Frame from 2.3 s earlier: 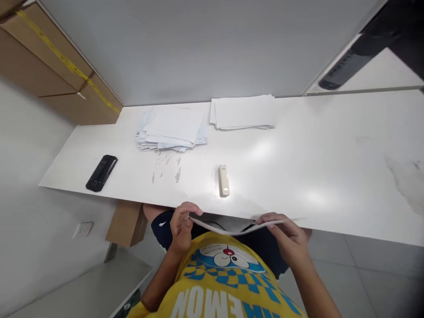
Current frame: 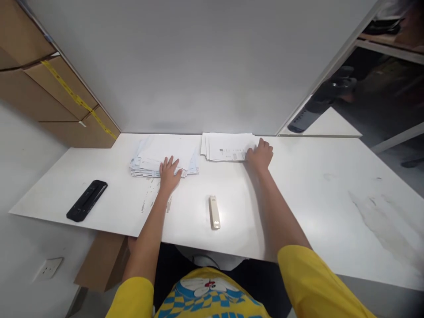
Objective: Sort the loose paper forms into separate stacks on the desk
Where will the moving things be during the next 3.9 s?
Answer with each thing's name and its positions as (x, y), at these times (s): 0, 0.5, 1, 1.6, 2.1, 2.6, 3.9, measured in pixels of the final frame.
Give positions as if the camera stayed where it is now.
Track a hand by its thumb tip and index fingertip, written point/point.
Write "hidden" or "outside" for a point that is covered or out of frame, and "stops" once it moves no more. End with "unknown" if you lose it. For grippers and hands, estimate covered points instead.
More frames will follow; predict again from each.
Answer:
plain-backed white paper sheets: (169, 154) (178, 159) (205, 199) (244, 204) (276, 215) (302, 228) (261, 235)
left hand: (181, 170)/(179, 160) (175, 169)/(177, 170) (169, 201)/(172, 190) (191, 223)/(187, 206) (196, 221)/(193, 201) (198, 247)/(196, 224) (218, 243)/(216, 231)
right hand: (250, 150)/(255, 142) (247, 181)/(246, 171) (226, 211)/(227, 194) (274, 212)/(272, 210) (307, 227)/(307, 225) (340, 249)/(342, 247) (285, 247)/(285, 237)

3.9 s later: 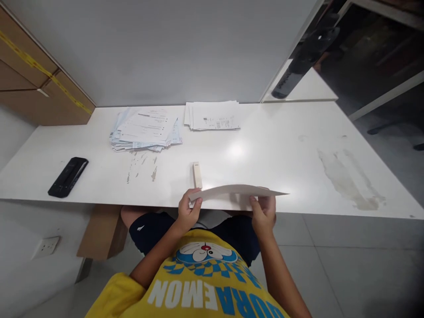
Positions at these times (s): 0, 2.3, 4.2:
plain-backed white paper sheets: (235, 193) (215, 116) (215, 116)
left hand: (197, 204)/(196, 195) (161, 141)/(154, 137) (145, 147)/(149, 143)
right hand: (254, 199)/(256, 193) (235, 125)/(239, 122) (227, 184)/(228, 188)

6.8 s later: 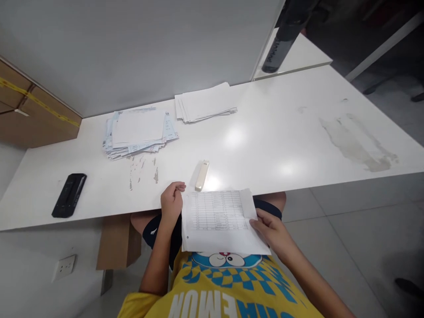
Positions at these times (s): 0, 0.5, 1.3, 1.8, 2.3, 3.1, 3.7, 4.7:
white forms with printed table: (222, 222) (233, 210) (237, 189) (229, 105) (219, 104) (205, 101) stops
white forms with printed table: (138, 127) (138, 127) (138, 127) (138, 127) (138, 127) (136, 130) (196, 122) (198, 122)
left hand: (176, 192)/(185, 185) (197, 186)/(208, 177) (206, 182)/(207, 172) (206, 184)/(207, 171) (177, 159)/(175, 147) (133, 142)/(139, 144) (195, 148)/(194, 129) (157, 153)/(143, 139)
right hand: (247, 219)/(241, 215) (262, 213)/(257, 206) (266, 189)/(262, 190) (259, 112)/(257, 113) unknown

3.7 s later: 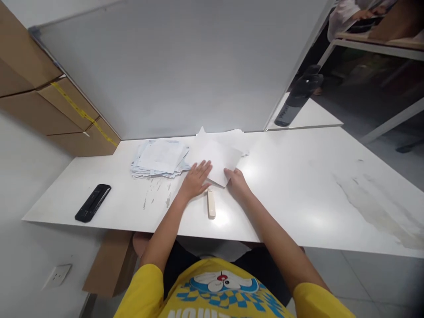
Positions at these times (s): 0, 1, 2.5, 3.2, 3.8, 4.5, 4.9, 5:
white forms with printed table: (213, 159) (216, 159) (189, 199) (186, 230) (229, 222) (226, 238) (249, 248) (253, 248)
left hand: (209, 181)/(211, 165) (176, 178)/(167, 164) (214, 239)/(211, 216) (200, 259)/(210, 250) (196, 219)/(192, 210) (193, 212)/(194, 203) (207, 220)/(206, 224) (208, 220)/(208, 224)
right hand: (224, 167)/(223, 166) (229, 168)/(225, 169) (222, 195)/(217, 182) (206, 242)/(205, 249) (253, 226)/(250, 215) (254, 244)/(251, 249) (277, 257)/(273, 259) (281, 258)/(278, 260)

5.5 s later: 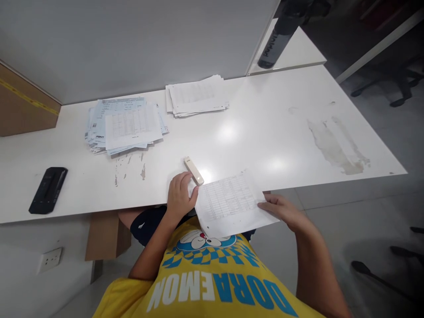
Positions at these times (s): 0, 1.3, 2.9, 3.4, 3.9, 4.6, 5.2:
white forms with printed table: (233, 204) (233, 200) (230, 195) (235, 167) (198, 102) stops
white forms with table and footer: (132, 127) (132, 127) (132, 127) (132, 127) (132, 127) (132, 127) (139, 141)
left hand: (195, 186)/(194, 174) (192, 184)/(196, 171) (196, 185)/(197, 171) (194, 188)/(196, 175) (194, 190)/(196, 173) (134, 153)/(133, 142) (136, 157)/(141, 148)
right hand: (257, 204)/(254, 207) (258, 199)/(255, 201) (252, 200)/(249, 202) (262, 152)/(261, 154) (218, 101)/(223, 93) (197, 117)/(195, 104) (208, 121)/(204, 115)

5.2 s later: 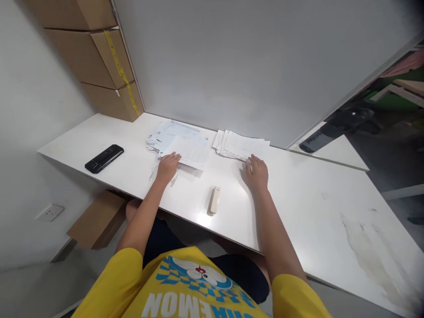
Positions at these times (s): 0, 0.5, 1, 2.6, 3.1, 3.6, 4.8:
white forms with table and footer: (187, 153) (212, 164) (213, 163) (177, 212) (179, 200) (199, 235) (227, 243)
left hand: (177, 162)/(183, 158) (190, 168)/(194, 157) (163, 152)/(154, 146) unknown
right hand: (247, 164)/(245, 158) (227, 173)/(225, 167) (231, 174)/(234, 161) (206, 207)/(208, 186) (203, 209)/(210, 188) (234, 223)/(229, 212) (249, 255)/(248, 248)

